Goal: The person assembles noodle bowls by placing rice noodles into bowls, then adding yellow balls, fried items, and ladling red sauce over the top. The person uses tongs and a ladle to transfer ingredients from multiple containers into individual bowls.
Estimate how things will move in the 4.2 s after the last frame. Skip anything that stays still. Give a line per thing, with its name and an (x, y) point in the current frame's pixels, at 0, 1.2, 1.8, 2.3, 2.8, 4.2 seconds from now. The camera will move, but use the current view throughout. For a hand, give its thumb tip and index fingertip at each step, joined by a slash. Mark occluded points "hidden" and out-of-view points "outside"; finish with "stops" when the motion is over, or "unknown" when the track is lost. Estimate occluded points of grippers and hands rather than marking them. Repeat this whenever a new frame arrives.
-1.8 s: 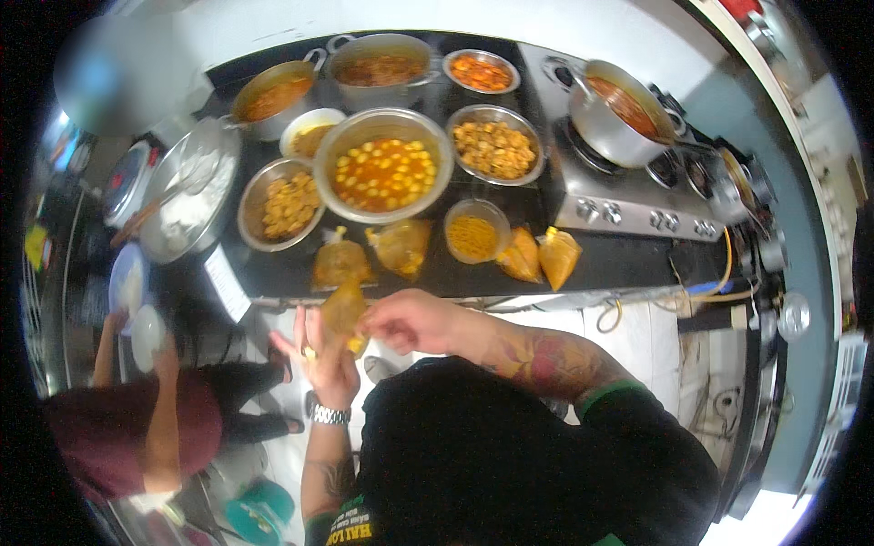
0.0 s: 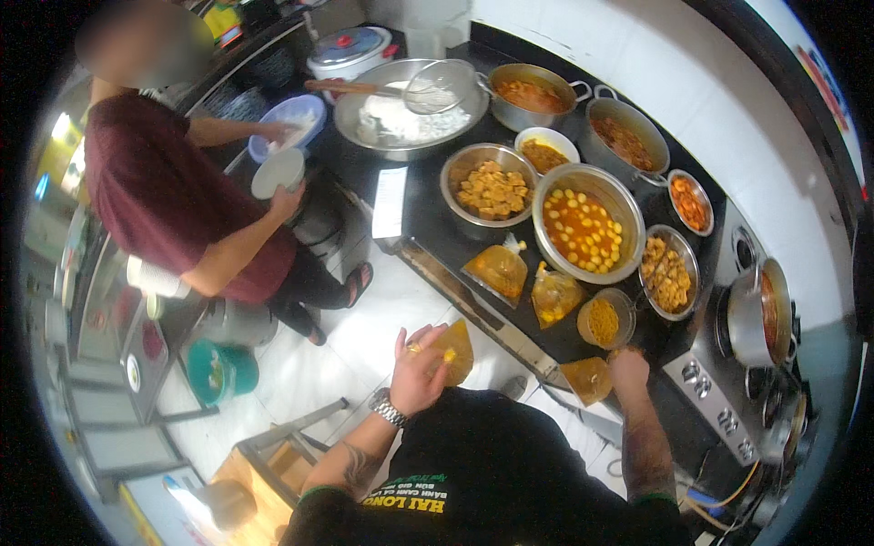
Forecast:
small tied bag of yellow broth: (453, 352) (313, 302) (280, 201) (289, 165) (282, 176) (238, 161)
pair of tied bags of orange broth: (590, 378) (610, 258) (443, 114) (497, 133) (473, 131) (419, 123)
left hand: (443, 364)/(442, 356) (309, 314)/(309, 304) (272, 212)/(273, 201) (282, 173)/(286, 167) (277, 180)/(280, 172) (224, 151)/(228, 146)
right hand: (614, 356)/(618, 356) (678, 216)/(676, 228) (493, 80)/(495, 79) (537, 94)/(539, 95) (514, 93)/(517, 95) (456, 88)/(458, 85)

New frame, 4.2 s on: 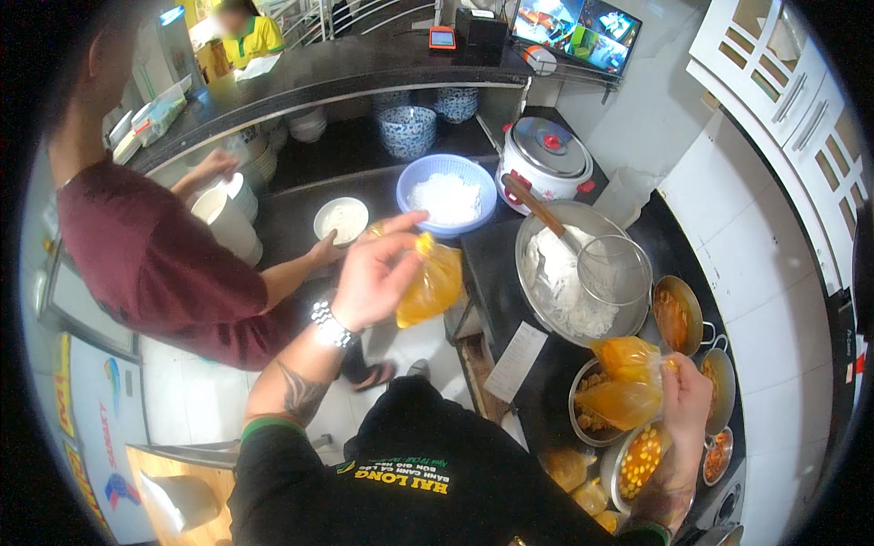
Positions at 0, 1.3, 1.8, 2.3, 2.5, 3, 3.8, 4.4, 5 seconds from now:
small tied bag of yellow broth: (429, 284) (285, 60) hidden hidden hidden hidden hidden (286, 61) (286, 61)
pair of tied bags of orange broth: (623, 384) (306, 65) stops
tied bag of yellow soup with toppings: (565, 468) (565, 468) (565, 468) (565, 468) (565, 477) (557, 479) (530, 422) (275, 73) (265, 82)
tied bag of yellow soup with toppings: (590, 497) (590, 497) (590, 497) (597, 501) (582, 507) (577, 503) (565, 493) (405, 70) (339, 58)
left hand: (416, 256)/(422, 249) (278, 67)/(282, 61) (337, 98)/(355, 90) (495, 421)/(509, 428) (559, 464)/(575, 460) (561, 468)/(558, 462) (509, 417)/(512, 410) (267, 64)/(271, 60) (271, 113)/(276, 98)
right hand: (666, 370)/(668, 363) (308, 49)/(314, 48) (362, 166)/(372, 169) (576, 485)/(578, 486) (582, 479)/(585, 479) (581, 485)/(586, 483) (593, 492)/(599, 485) (416, 46)/(418, 45) (352, 108)/(352, 103)

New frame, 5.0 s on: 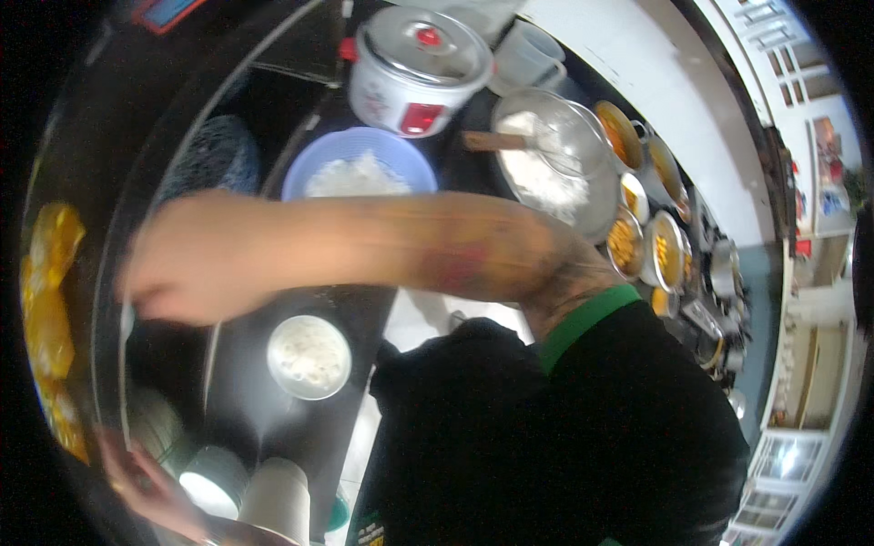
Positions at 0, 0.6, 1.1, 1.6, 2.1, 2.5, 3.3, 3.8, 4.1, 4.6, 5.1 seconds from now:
white paper order slip: (554, 272) (543, 274) (462, 400) hidden hidden hidden hidden hidden hidden hidden hidden
left hand: (128, 444)/(101, 427) (504, 325)/(495, 297) (385, 411)/(386, 412) unknown
right hand: (177, 292)/(161, 280) (543, 288)/(548, 278) (487, 356)/(471, 349) (372, 363)/(363, 357) (386, 273)/(384, 268) (376, 235)/(375, 227) (421, 267)/(425, 210) (424, 190)/(394, 175) (378, 212)/(375, 171) (378, 227)/(371, 199) (367, 231)/(359, 211)

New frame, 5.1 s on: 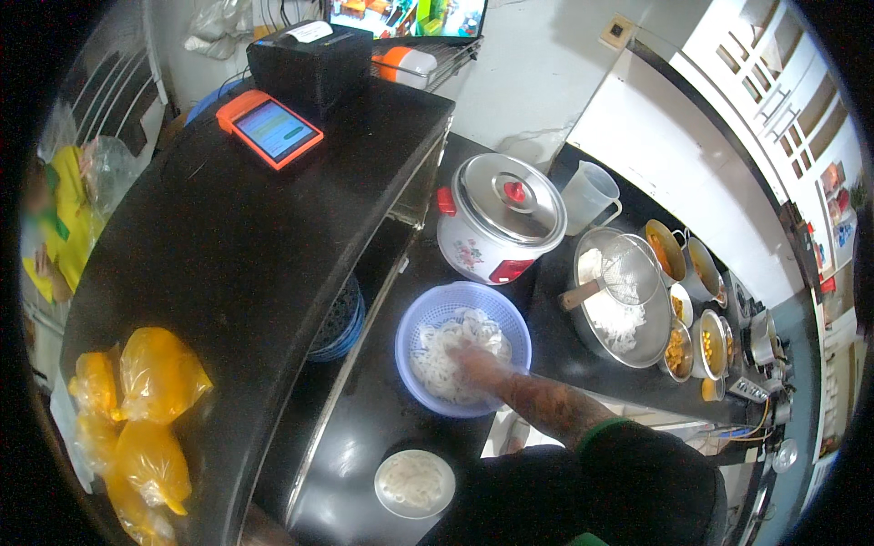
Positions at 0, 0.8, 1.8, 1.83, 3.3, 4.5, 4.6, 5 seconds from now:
white ceramic bowl: hidden (242, 442) (267, 458) (266, 460) (467, 492) (495, 488) (488, 489) (487, 472)
left hand: (215, 454)/(212, 463) (219, 462)/(209, 470) (265, 449)/(256, 442) (265, 449)/(257, 443) (430, 512)/(420, 487) (441, 505)/(417, 476) (441, 506)/(420, 479) (436, 478)/(418, 455)
right hand: (460, 371)/(450, 352) (484, 370)/(473, 358) (277, 438)/(275, 433) (269, 438)/(266, 435) (467, 383)/(447, 359) (472, 358)/(459, 354) (473, 358)/(460, 353) (519, 290)/(508, 282)

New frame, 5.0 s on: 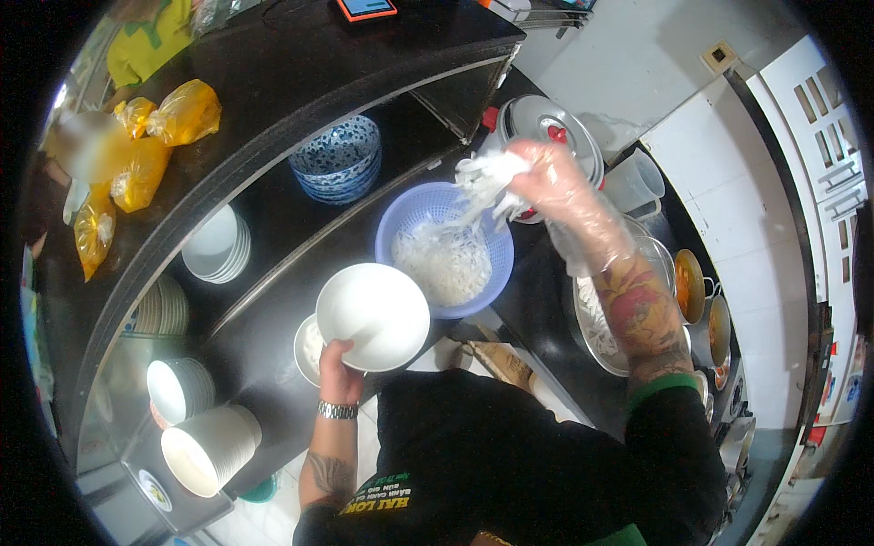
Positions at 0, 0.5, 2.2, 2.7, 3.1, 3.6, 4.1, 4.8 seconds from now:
white ceramic bowl: (373, 317) (417, 275) (399, 283) (377, 314) (374, 312) (383, 302) (381, 305) (379, 295)
handful of white rice noodles: (489, 187) (553, 68) (393, 286) (374, 319) (371, 320) (382, 309) (381, 311) (374, 315)
small clump of white rice noodles: hidden hidden hidden hidden (454, 221) (483, 184) (513, 137) (365, 296)
left hand: (348, 342)/(349, 317) (381, 265)/(391, 262) (340, 286)/(374, 267) (308, 328)/(337, 298) (310, 326)/(337, 299) (327, 311)/(352, 293) (331, 310)/(356, 294) (328, 305)/(358, 282)
right hand: (501, 178)/(496, 169) (631, 17)/outside (417, 289)/(407, 272) (442, 276)/(444, 270) (464, 222)/(459, 218) (496, 152)/(491, 151) (520, 99)/(499, 101) (391, 303)/(366, 286)

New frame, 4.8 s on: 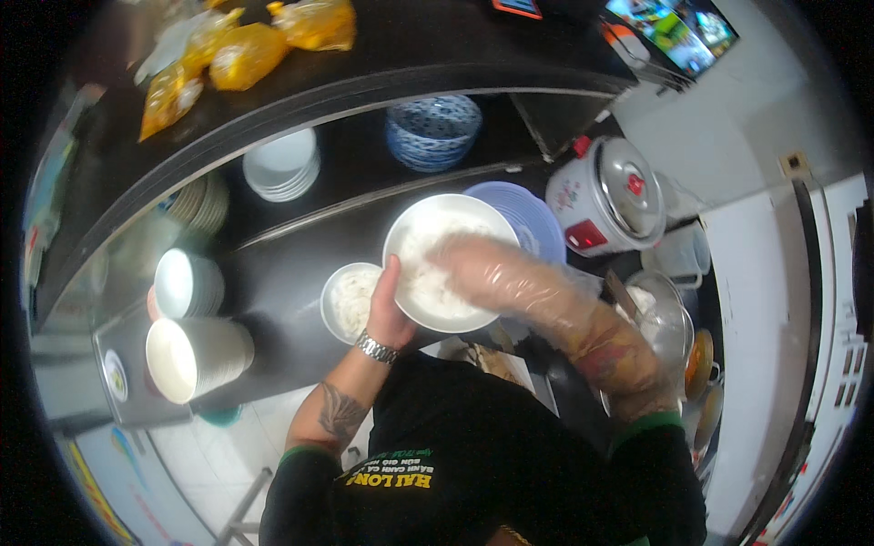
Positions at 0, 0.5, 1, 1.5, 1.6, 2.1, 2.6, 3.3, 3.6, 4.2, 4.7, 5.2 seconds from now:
white ceramic bowl: (451, 262) (271, 278) (280, 302) (288, 294) stops
white ceramic bowl: (280, 157) (280, 157) (280, 157) (285, 178) (284, 179) (281, 165) (415, 221) (490, 228) (515, 213) (515, 239) (495, 240) (493, 253)
handful of white rice noodles: (434, 280) (276, 285) (285, 308) stops
handful of white rice noodles: hidden hidden hidden hidden (499, 278) (563, 210) (581, 175) (662, 108) (524, 203) (504, 244) (486, 252) (472, 255)
left hand: (388, 255)/(420, 246) (257, 304)/(266, 299) (270, 326)/(268, 326) (281, 178)/(285, 192) (281, 185)/(284, 191) (269, 200)/(270, 196) (377, 248)/(382, 241) (458, 247)/(460, 235) (478, 239)/(481, 218) (470, 266)/(476, 240) (454, 273)/(463, 257) (448, 288)/(457, 262)
right hand: (455, 275)/(434, 251) (498, 278)/(506, 254) (500, 254)/(511, 226) (497, 280)/(500, 263) (509, 275)/(514, 258) (579, 219)/(578, 198) (610, 170)/(611, 145) (721, 63)/(712, 37) (552, 190)/(546, 166) (546, 221)/(548, 212) (560, 223)/(557, 212) (479, 276)/(470, 254)

